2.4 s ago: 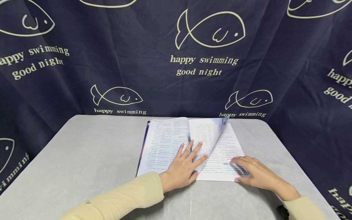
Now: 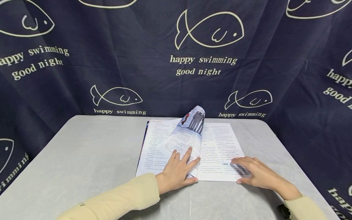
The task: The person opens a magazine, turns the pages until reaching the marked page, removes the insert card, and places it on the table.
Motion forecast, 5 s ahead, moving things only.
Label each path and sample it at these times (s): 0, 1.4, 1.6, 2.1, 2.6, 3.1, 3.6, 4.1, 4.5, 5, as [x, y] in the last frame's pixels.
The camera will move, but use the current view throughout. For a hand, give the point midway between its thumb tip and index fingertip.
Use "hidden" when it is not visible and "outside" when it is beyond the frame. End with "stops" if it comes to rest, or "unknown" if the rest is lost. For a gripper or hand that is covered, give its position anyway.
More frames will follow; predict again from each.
right hand: [239, 173] [239, 173] [240, 172] [241, 170] [243, 166] [243, 161] [243, 158] [245, 152] [247, 148] [246, 150]

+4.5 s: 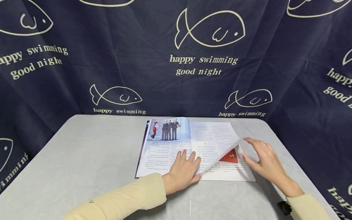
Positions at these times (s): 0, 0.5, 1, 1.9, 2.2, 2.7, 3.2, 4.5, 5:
right hand: [247, 147] [246, 150] [243, 152] [237, 152] [235, 150] [233, 148] [233, 146] [232, 143] [232, 142]

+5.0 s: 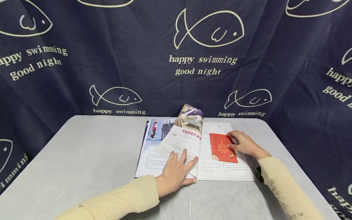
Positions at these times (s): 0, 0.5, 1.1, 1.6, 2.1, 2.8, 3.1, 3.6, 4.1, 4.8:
right hand: [231, 141] [230, 141] [230, 140] [230, 140] [230, 140] [230, 139] [231, 138] [232, 137] [233, 136] [236, 134]

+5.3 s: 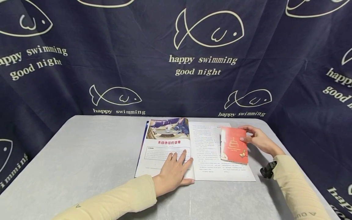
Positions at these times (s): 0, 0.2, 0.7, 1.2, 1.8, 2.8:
red birthday card: [234, 145] [238, 146] [248, 148] [256, 150] [261, 152] [257, 154]
right hand: [243, 134] [247, 135] [257, 137] [265, 138] stops

